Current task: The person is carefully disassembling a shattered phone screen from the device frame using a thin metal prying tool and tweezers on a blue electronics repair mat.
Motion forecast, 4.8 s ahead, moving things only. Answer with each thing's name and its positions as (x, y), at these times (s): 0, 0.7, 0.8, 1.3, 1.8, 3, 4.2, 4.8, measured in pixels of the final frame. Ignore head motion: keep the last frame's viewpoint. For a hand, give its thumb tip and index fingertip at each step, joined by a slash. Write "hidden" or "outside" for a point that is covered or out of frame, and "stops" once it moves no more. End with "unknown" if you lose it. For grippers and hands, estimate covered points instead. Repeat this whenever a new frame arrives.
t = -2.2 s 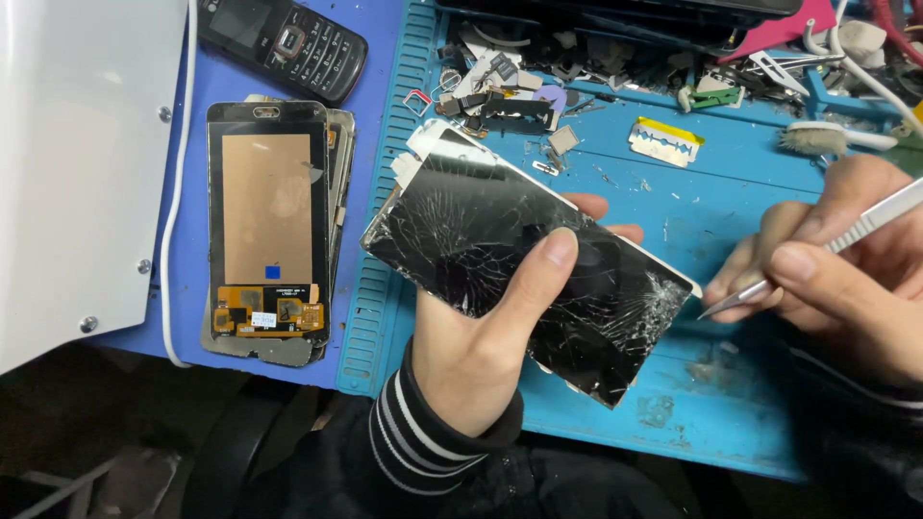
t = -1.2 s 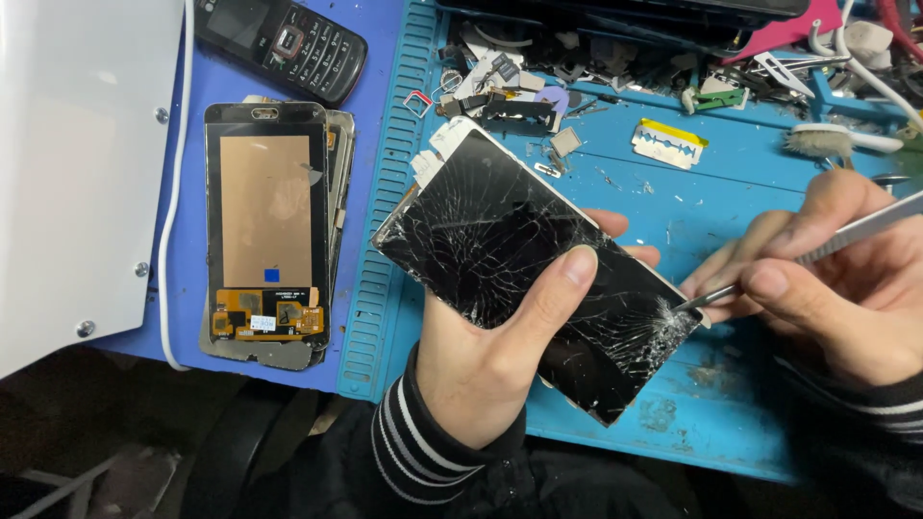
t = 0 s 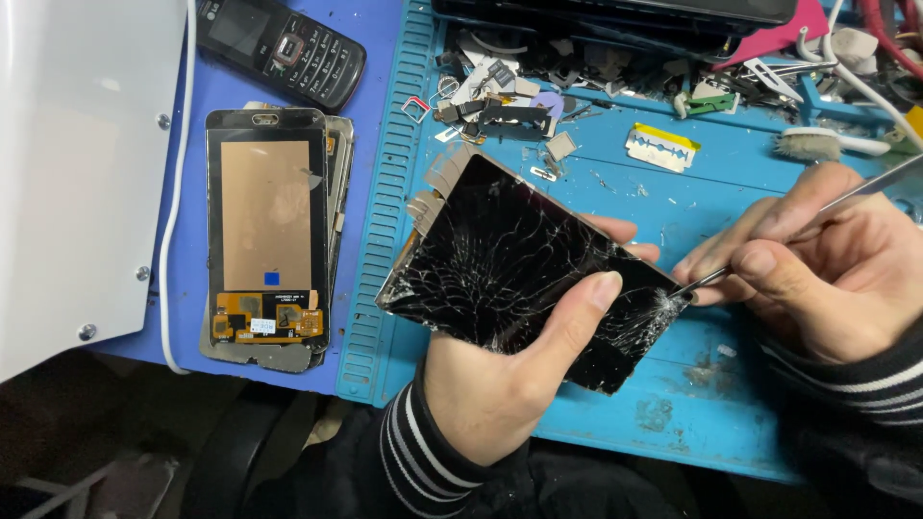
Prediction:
silver metal scalpel: (802, 228) (805, 232) (805, 230) (809, 224) (802, 219) (825, 227) (814, 234) (802, 224)
left hand: (600, 290)/(619, 246) (596, 278)/(614, 232) (597, 282)/(613, 233) (598, 276)/(606, 228) (605, 281)/(621, 243) (585, 269)/(586, 207) (601, 278)/(616, 233) (603, 283)/(615, 239)
right hand: (752, 255)/(777, 233) (756, 261)/(779, 232) (756, 259)/(779, 232) (754, 240)/(782, 217) (742, 248)/(764, 233) (803, 236)/(827, 168) (771, 241)/(795, 209) (754, 245)/(767, 240)

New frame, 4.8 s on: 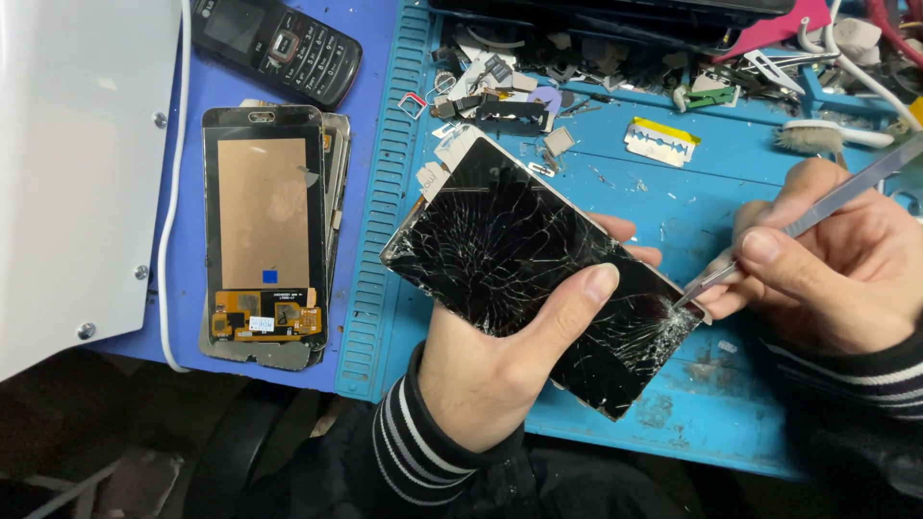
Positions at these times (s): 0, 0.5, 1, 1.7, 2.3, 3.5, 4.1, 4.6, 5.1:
shattered black phone screen: (539, 274) (537, 275) (537, 277) (538, 277) (475, 259) (488, 260) (482, 282) (482, 289) (489, 288)
silver metal scalpel: (803, 222) (804, 229) (810, 229) (826, 209) (818, 256) (822, 242) (792, 234) (843, 222) (907, 234)
left hand: (602, 283)/(614, 238) (599, 282)/(607, 229) (591, 274)/(600, 223) (603, 281)/(606, 226) (509, 232)/(520, 169) (532, 241)/(525, 167) (523, 257)/(527, 196) (524, 261)/(525, 201) (535, 260)/(538, 199)
right hand: (755, 243)/(769, 238) (765, 241)/(780, 233) (772, 247)/(783, 233) (806, 212)/(815, 194) (697, 260)/(747, 253) (716, 247)/(725, 245) (700, 265)/(707, 269) (743, 242)/(716, 248) (798, 233)/(742, 215)

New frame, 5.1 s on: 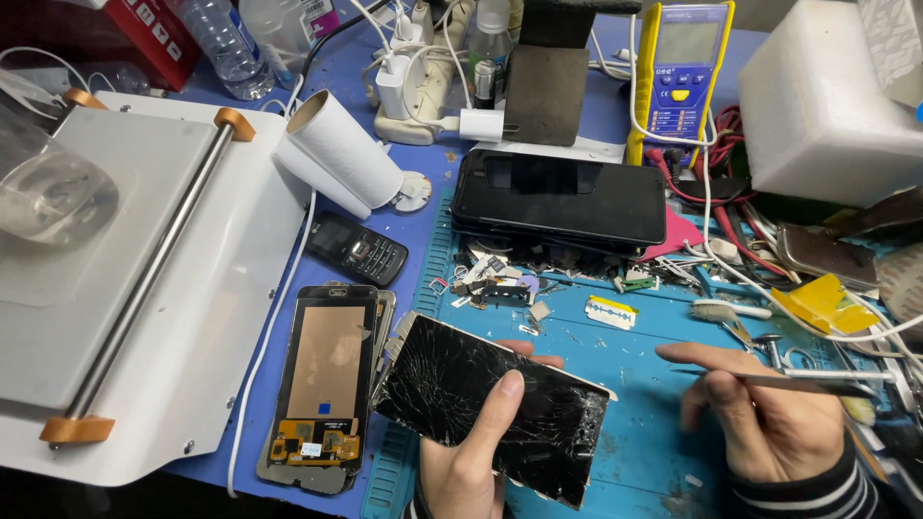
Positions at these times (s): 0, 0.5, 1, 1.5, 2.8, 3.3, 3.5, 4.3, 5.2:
shattered black phone screen: (490, 409) (519, 415) (532, 407) (524, 401) (521, 400) (526, 402) (526, 404) (540, 420) (548, 421)
silver metal scalpel: (779, 375) (760, 362) (736, 378) (748, 387) (750, 404) (739, 389) (732, 391) (751, 398) (724, 390)
left hand: (519, 389)/(522, 348) (552, 407)/(564, 372) (563, 404)/(577, 373) (558, 400)/(566, 366) (555, 399)/(565, 365) (560, 404)/(568, 370) (559, 404)/(569, 373) (566, 421)/(560, 358) (578, 427)/(581, 386)
right hand: (709, 374)/(674, 360) (732, 367)/(725, 355) (707, 384)/(717, 363) (724, 392)/(742, 342) (731, 402)/(745, 362) (710, 388)/(732, 365) (703, 394)/(725, 361) (722, 385)/(733, 364) (697, 389)/(713, 371)

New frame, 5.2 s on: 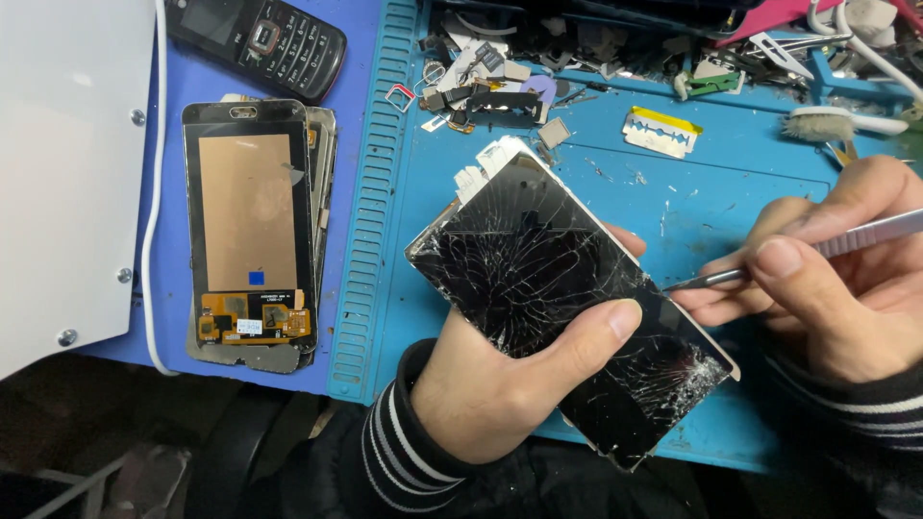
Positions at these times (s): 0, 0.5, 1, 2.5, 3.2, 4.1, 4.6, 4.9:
shattered black phone screen: (571, 307) (566, 294) (575, 303) (588, 324) (589, 327) (592, 331) (570, 308) (570, 312)
silver metal scalpel: (819, 251) (827, 278) (813, 246) (825, 282) (824, 307) (843, 294) (831, 271) (818, 264)
left hand: (620, 319)/(627, 256) (635, 324)/(631, 284) (636, 329)/(645, 297) (629, 329)/(646, 306) (623, 323)/(636, 310) (626, 329)/(637, 325) (622, 328)/(625, 301) (619, 325)/(624, 292)
right hand: (775, 249)/(809, 224) (780, 263)/(806, 234) (779, 256)/(817, 220) (773, 265)/(746, 280) (785, 304)/(824, 268) (795, 287)/(847, 252) (736, 249)/(772, 249) (731, 247)/(782, 242)

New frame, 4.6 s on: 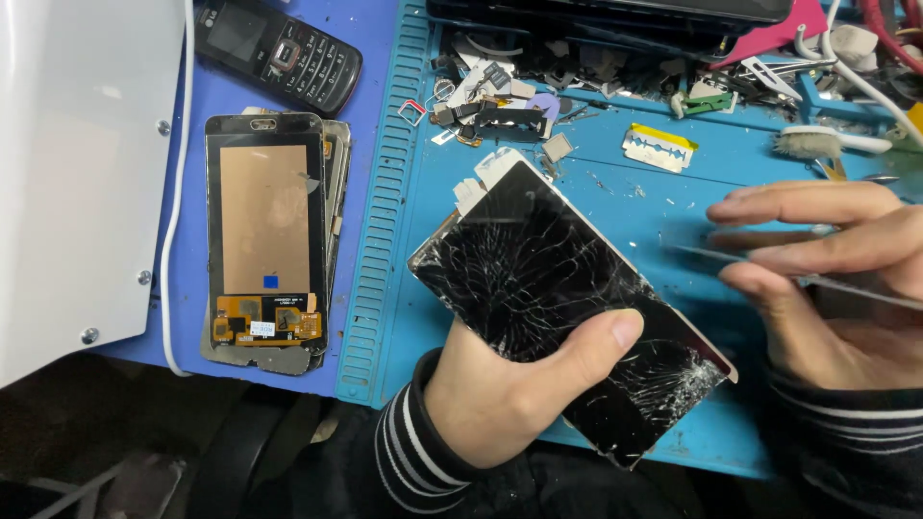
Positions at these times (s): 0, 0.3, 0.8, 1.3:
right hand: (726, 257)/(759, 257) (722, 256)/(769, 251) (808, 269)/(793, 237) (768, 273)/(793, 253)

